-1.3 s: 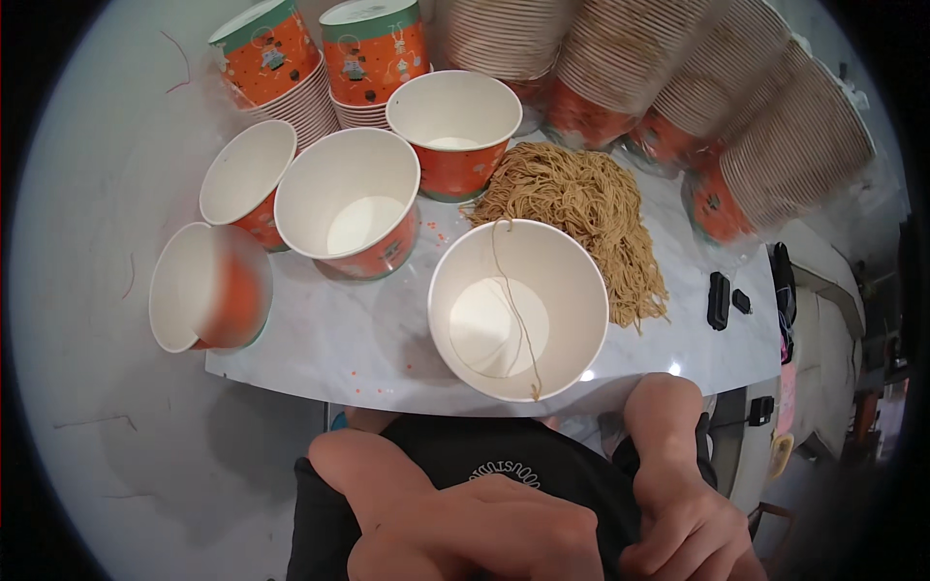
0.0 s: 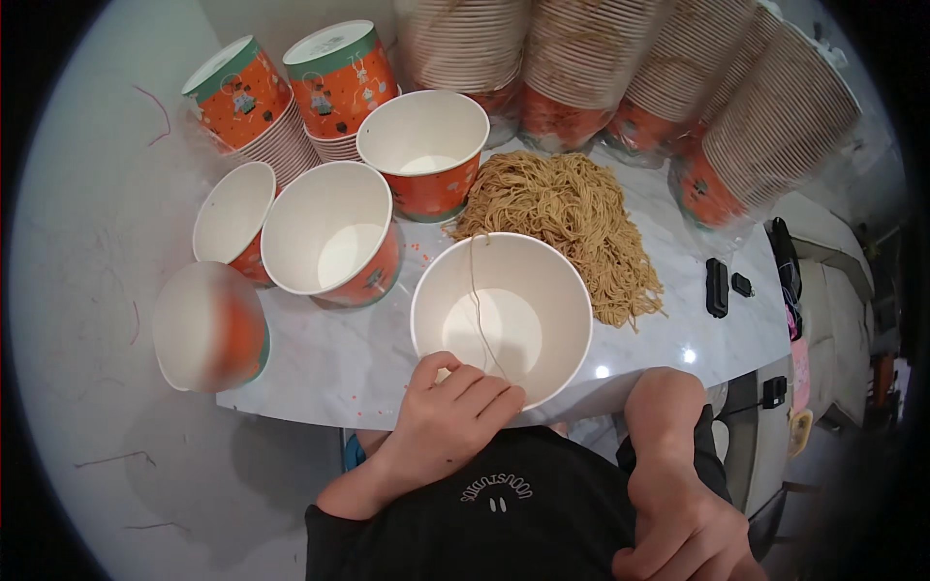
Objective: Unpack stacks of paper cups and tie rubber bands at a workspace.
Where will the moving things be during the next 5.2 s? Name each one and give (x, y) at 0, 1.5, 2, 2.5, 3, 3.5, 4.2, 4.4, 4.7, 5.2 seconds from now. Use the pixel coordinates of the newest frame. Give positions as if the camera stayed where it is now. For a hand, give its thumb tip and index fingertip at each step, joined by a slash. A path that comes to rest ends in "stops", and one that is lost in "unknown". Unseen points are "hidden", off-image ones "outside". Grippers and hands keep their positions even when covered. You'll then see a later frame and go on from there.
orange paper cup with twine handle: (501, 320) (304, 386) (293, 373) (245, 309) (235, 322) stops
orange paper cup: (211, 327) (211, 327) (211, 327) (97, 381) (410, 401) (488, 338) (530, 336) stops
piece of tan twine: hidden hidden hidden hidden hidden hidden (516, 187) (513, 170) (501, 216) (580, 301)
left hand: (502, 414)/(518, 389) (284, 440)/(283, 417) (219, 395)/(185, 397) (161, 452)/(143, 464) (363, 479)/(358, 472) (437, 426)/(443, 401) (518, 196)/(522, 182) (504, 173)/(506, 167) (484, 201)/(483, 186) (534, 346)/(528, 324)
right hand: outside (471, 445)/(471, 424) (395, 350)/(385, 342) (324, 419)/(273, 381) (485, 308)/(476, 298) (568, 227)/(575, 217) (524, 176)/(529, 208) (534, 161)/(518, 158) (525, 224)/(518, 218) (587, 257)/(595, 245)

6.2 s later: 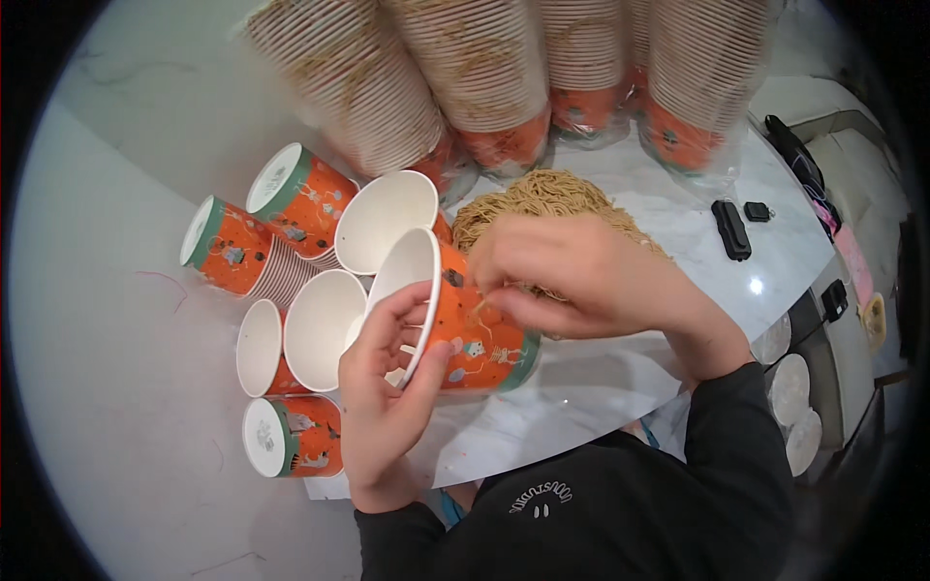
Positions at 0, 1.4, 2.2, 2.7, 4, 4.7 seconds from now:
orange paper cup: (450, 320) (462, 284) (466, 286) (467, 292) (501, 359) (533, 388)
piece of tan twine: (481, 314) (469, 284) (471, 286) (472, 290) (514, 306) (466, 309)
left hand: (449, 342)/(436, 287) (407, 289)/(413, 251) (485, 338)/(454, 263) (440, 309)/(452, 267) (456, 325)/(452, 322) (452, 299)/(450, 298)
right hand: (505, 301)/(501, 283) (486, 280)/(482, 265) (502, 291)/(495, 276) (513, 301)/(502, 276) (531, 300)/(536, 299) (475, 319)/(466, 300)

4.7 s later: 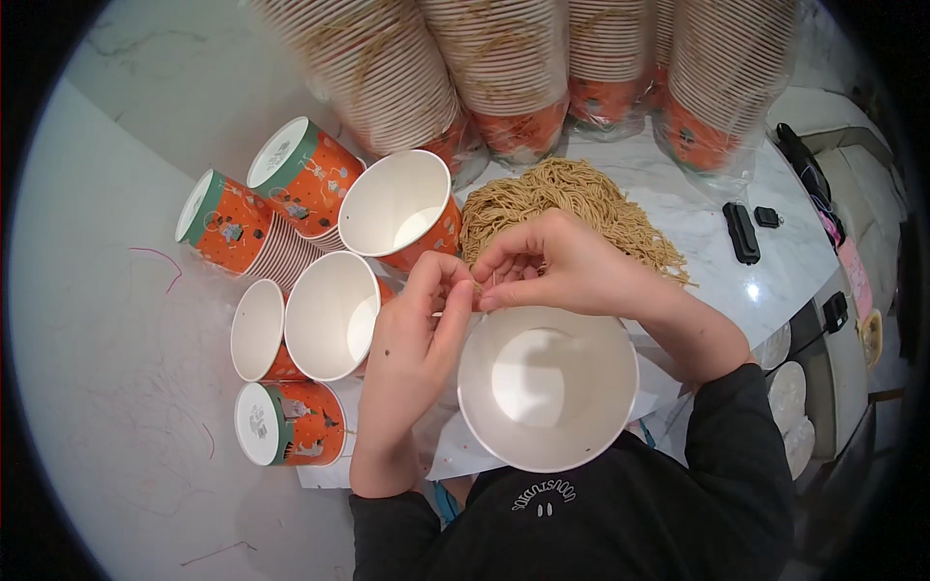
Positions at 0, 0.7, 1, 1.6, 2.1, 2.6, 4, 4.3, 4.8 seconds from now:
orange paper cup: (546, 382) (547, 389) (542, 381) (532, 374) (532, 374) (532, 374) (532, 374) (532, 374) (516, 364)
piece of tan twine: (480, 296) (458, 260) (424, 259) (441, 253) (443, 246) (455, 258) (485, 281) (484, 281) (486, 271)
left hand: (466, 286)/(463, 285) (433, 232)/(458, 197) (399, 240)/(426, 219) (434, 251)/(445, 230) (450, 256)/(453, 223) (474, 288)/(459, 231) (474, 272)/(477, 259) (470, 276)/(471, 271) (469, 259)/(464, 252)
right hand: (490, 307)/(480, 287) (496, 321)/(487, 316) (491, 310)/(485, 301) (483, 264)/(480, 256) (473, 284)/(471, 283) (483, 280)/(478, 270) (489, 278)/(496, 269) (487, 275)/(488, 265) (478, 247)/(476, 249)

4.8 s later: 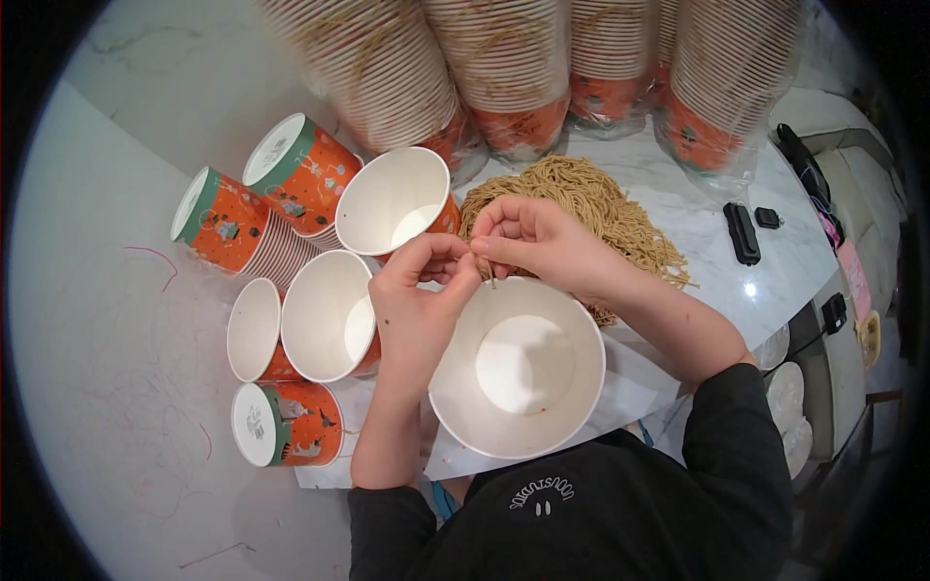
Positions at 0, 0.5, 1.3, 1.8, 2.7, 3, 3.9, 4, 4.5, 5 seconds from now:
orange paper cup: (517, 366) (517, 366) (512, 366) (507, 368) (507, 375) (505, 383) (542, 372) (542, 372) (542, 372) (499, 337)
piece of tan twine: (487, 270) (482, 264) (472, 261) (462, 265) (437, 273) (462, 262) (509, 174) (471, 235) (486, 294) (483, 294)
left hand: (469, 258)/(464, 251) (466, 259)/(459, 251) (463, 261)/(461, 260) (450, 264)/(446, 263) (394, 255)/(363, 248) (452, 256)/(440, 231) (434, 267)/(449, 264) (438, 269)/(452, 268) (466, 318)/(467, 320) (482, 428)/(508, 400)
right hand: (478, 247)/(477, 248) (478, 250)/(475, 254) (474, 257)/(472, 260) (485, 282)/(472, 256) (485, 302)/(487, 290) (468, 276)/(460, 300) (590, 109)/(567, 112) (572, 124)/(560, 96) (511, 292)/(506, 279) (833, 140)/(812, 91)

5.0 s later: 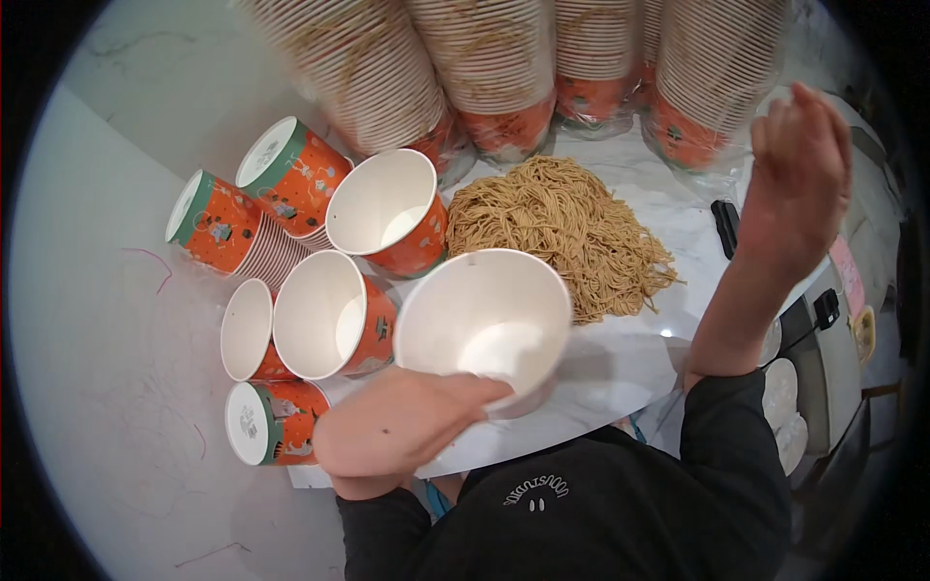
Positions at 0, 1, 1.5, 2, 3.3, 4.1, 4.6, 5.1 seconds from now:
orange paper cup: (484, 333) (476, 319) (478, 321) (467, 321) (527, 374) (504, 357) (510, 370) (477, 382)
piece of tan twine: (467, 290) (462, 291) (468, 288) hidden (458, 389) (461, 383) (465, 373) (425, 359)
left hand: (468, 420)/(494, 393) (439, 311)/(457, 255) (439, 295)/(461, 255) (453, 297)/(460, 259) (460, 303)/(470, 294) (464, 281)/(459, 282) (436, 295)/(428, 295) (435, 287)/(430, 255)
right hand: (803, 128)/(779, 81) (496, 296)/(493, 289) (499, 300)/(502, 289) (501, 289)/(491, 272) (481, 306)/(482, 303) (514, 338)/(513, 330) (477, 314)/(475, 303) (463, 284)/(466, 276)

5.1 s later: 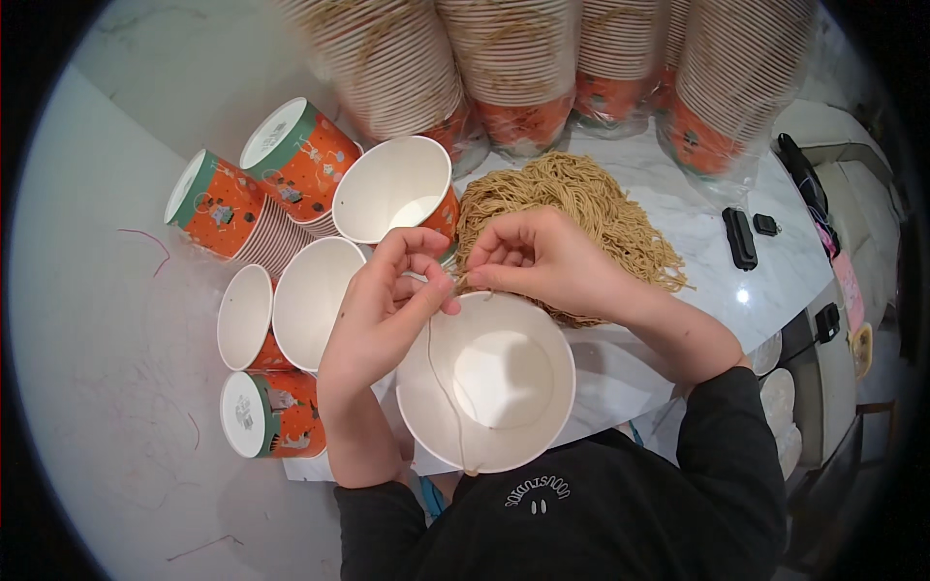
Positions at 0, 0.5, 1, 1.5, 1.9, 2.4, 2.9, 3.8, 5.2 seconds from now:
orange paper cup: (487, 382) (492, 365) (492, 365) (492, 365) (492, 365) (492, 374) (488, 374) (487, 372) (486, 357)
left hand: (448, 281)/(443, 246) (438, 295)/(430, 281) (460, 276)/(451, 272) (456, 276)/(464, 268) (456, 265)/(464, 263) (465, 280)/(466, 278) (457, 268)/(462, 269) (463, 269)/(463, 257) (462, 254)/(459, 246)
right hand: (477, 279)/(479, 271) (483, 260)/(483, 252) (478, 274)/(475, 263) (489, 298)/(490, 281) (476, 292)/(488, 275) (485, 292)/(490, 276) (478, 286)/(482, 269) (487, 276)/(482, 262) (476, 247)/(480, 247)

